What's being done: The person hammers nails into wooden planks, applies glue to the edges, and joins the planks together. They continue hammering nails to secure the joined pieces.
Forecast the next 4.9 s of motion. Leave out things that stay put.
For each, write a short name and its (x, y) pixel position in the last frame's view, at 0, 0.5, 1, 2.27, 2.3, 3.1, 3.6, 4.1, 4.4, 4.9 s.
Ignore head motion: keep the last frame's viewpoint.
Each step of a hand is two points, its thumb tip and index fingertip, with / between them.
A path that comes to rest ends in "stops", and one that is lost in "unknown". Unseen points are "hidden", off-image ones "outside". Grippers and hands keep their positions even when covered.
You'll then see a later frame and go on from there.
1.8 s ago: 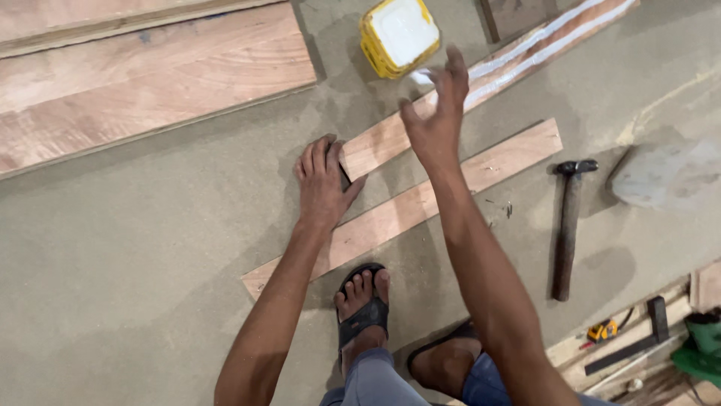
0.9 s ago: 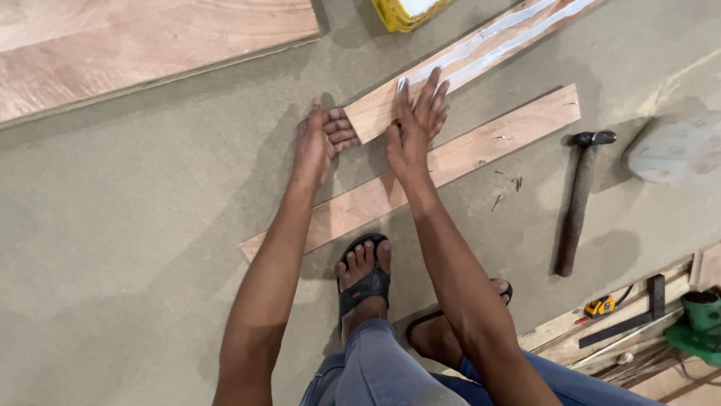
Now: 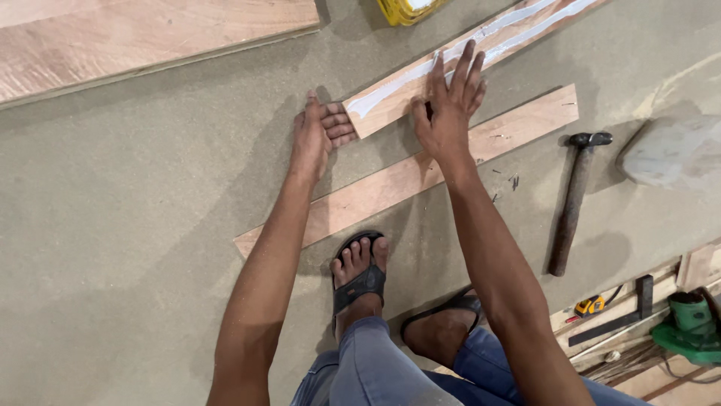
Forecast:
wooden strip with white glue lines: (490, 42) (488, 43) (492, 42) (505, 32) (505, 33) (489, 37) (496, 37) (496, 38) (460, 51) (360, 102)
left hand: (308, 86)/(351, 103) (286, 86)/(350, 103) (297, 90)/(344, 105) (307, 84)/(347, 101) (308, 84)/(348, 101) (307, 83)/(349, 96) (316, 87)/(334, 102) (324, 98)/(335, 102) (270, 127)/(283, 123) (176, 183)/(140, 174)
right hand: (411, 92)/(434, 33) (360, 134)/(353, 87) (402, 133)/(421, 80) (421, 60)/(441, 18) (428, 70)/(445, 29) (370, 161)/(376, 101) (438, 115)/(461, 55) (451, 132)/(452, 93) (479, 127)/(490, 85) (460, 132)/(456, 87)

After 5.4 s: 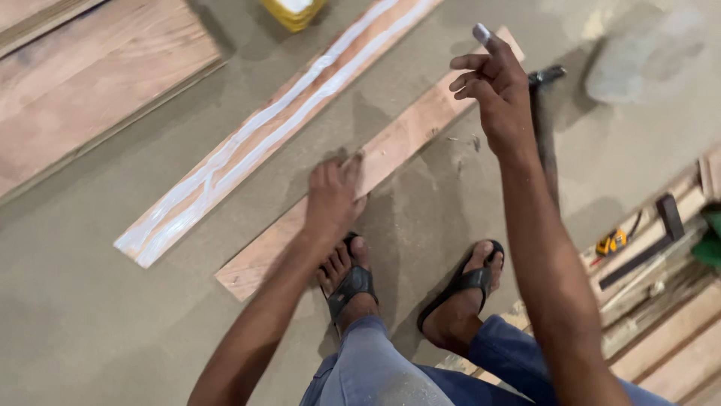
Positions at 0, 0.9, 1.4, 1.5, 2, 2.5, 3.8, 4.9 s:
wooden strip with nails: (374, 161) (399, 153) (393, 167) (400, 161) (388, 159) (316, 79) (287, 105) (285, 108)
left hand: (365, 198)/(356, 156) (369, 149)/(384, 163) (372, 143)/(396, 171) (374, 141)/(398, 170) (357, 156)/(357, 172) (302, 160)/(247, 98) (281, 158)/(239, 113) (280, 160)/(241, 112)
right hand: (476, 88)/(482, 31) (413, 166)/(436, 113) (428, 181)/(403, 150) (458, 162)/(432, 122) (489, 118)/(474, 68) outside (436, 3)/outside (438, 8)/outside

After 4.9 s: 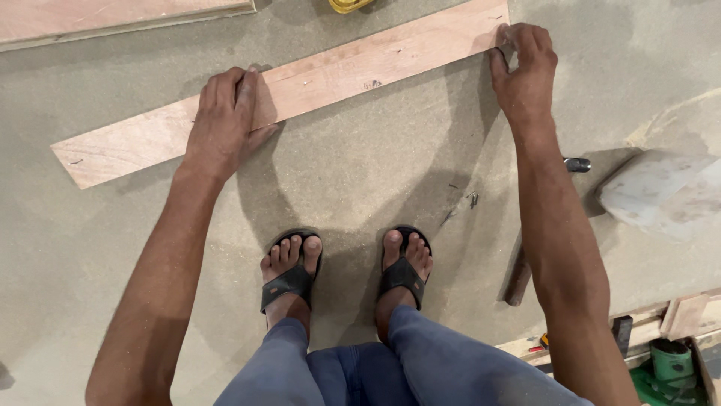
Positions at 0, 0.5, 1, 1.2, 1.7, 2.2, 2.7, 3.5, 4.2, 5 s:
wooden strip with nails: (293, 90) (248, 98) (243, 98) (246, 102) (248, 101) (248, 100) (266, 97) (252, 100) (249, 101) (247, 103)
left hand: (273, 136)/(251, 72) (226, 149)/(217, 81) (424, 91)/(427, 58) (420, 89)/(422, 63) (422, 85)/(424, 64) stops
right hand: (496, 54)/(503, 29) (447, 79)/(457, 58) (451, 77)/(459, 56) (450, 77)/(456, 57) (447, 77)/(456, 62) (451, 76)/(458, 66) (451, 79)/(459, 68) (450, 75)/(456, 67) (453, 57)/(457, 53) (453, 57)/(455, 52)

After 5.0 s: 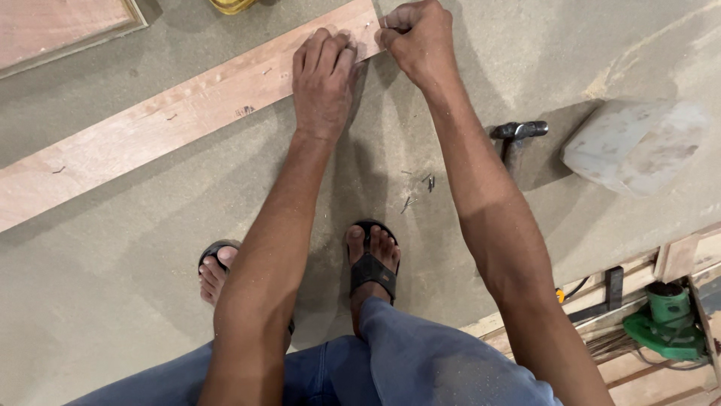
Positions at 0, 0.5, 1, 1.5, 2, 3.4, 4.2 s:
ball-peen hammer: (510, 167) (510, 167) (492, 155) (415, 75) (484, 130) (412, 71) (477, 104)
left hand: (358, 65)/(351, 45) (361, 65)/(352, 47) (358, 64)/(349, 49) (357, 61)/(351, 42) (357, 66)/(351, 47) (361, 67)/(352, 48) (365, 62)/(349, 27)
right hand: (381, 33)/(383, 25) (440, 84)/(455, 55) (488, 159)/(487, 155) (416, 121)/(427, 70) (442, 142)/(474, 106) (417, 119)/(423, 66) (418, 86)/(454, 39)

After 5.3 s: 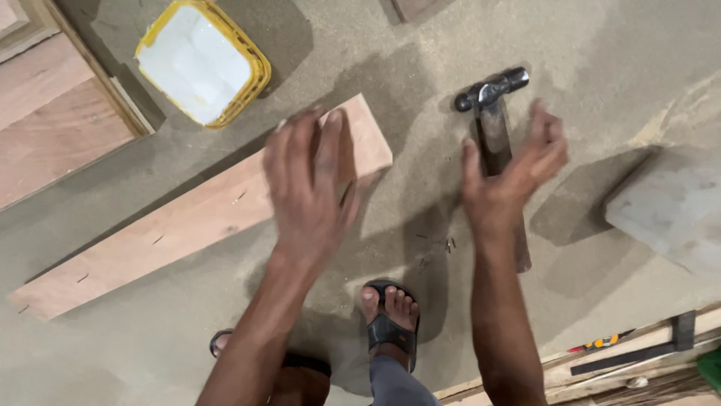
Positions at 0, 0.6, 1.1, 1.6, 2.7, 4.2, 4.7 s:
wooden strip with white glue lines: hidden (356, 326) (352, 330) (389, 302) hidden hidden hidden
wooden strip with nails: (214, 211) outside outside outside (228, 188) (218, 191) (215, 193)
ball-peen hammer: (499, 158) (547, 273) (501, 337) (529, 197) (529, 181) (394, 181) (407, 198)
left hand: (375, 173)/(335, 117) (357, 378)/(286, 318) (367, 365)/(305, 330) (389, 347)/(337, 295) (402, 128)/(409, 88) (340, 157)/(306, 126) (337, 163)/(306, 133)
right hand: (471, 145)/(536, 109) (540, 316)/(600, 273) (500, 380)/(546, 351) (513, 187)/(568, 153) (514, 165)/(533, 137) (399, 237)/(412, 215) (395, 244)/(407, 228)

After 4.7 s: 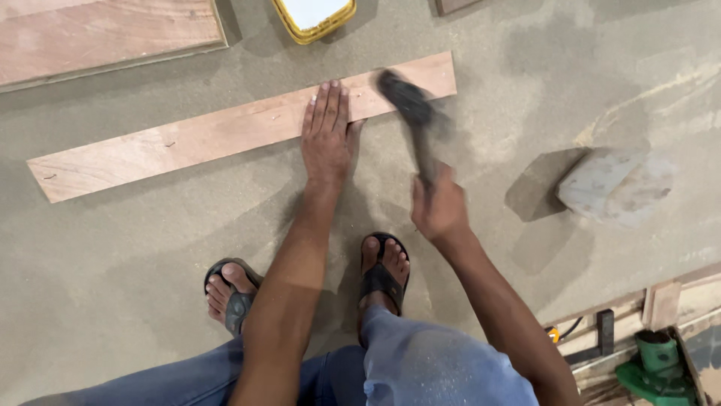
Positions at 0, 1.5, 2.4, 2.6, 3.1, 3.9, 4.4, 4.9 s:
wooden strip with nails: (250, 126) (256, 126) (257, 123) (260, 123) (265, 121) stops
ball-peen hammer: (422, 147) (443, 175) (467, 156) (465, 159) (388, 162) (352, 161) (343, 157) (334, 144)
left hand: (360, 124)/(344, 90) (362, 123)/(330, 85) (357, 124)/(357, 83) (353, 129)/(346, 82) (290, 147)/(249, 101) (260, 102)/(246, 88) stops
right hand: (412, 177)/(423, 164) (415, 187)/(419, 176) (452, 186)/(455, 185) (451, 189)/(453, 188) (386, 193)/(394, 184) (356, 190)/(363, 182) (349, 185)/(356, 174) (342, 186)/(353, 170)

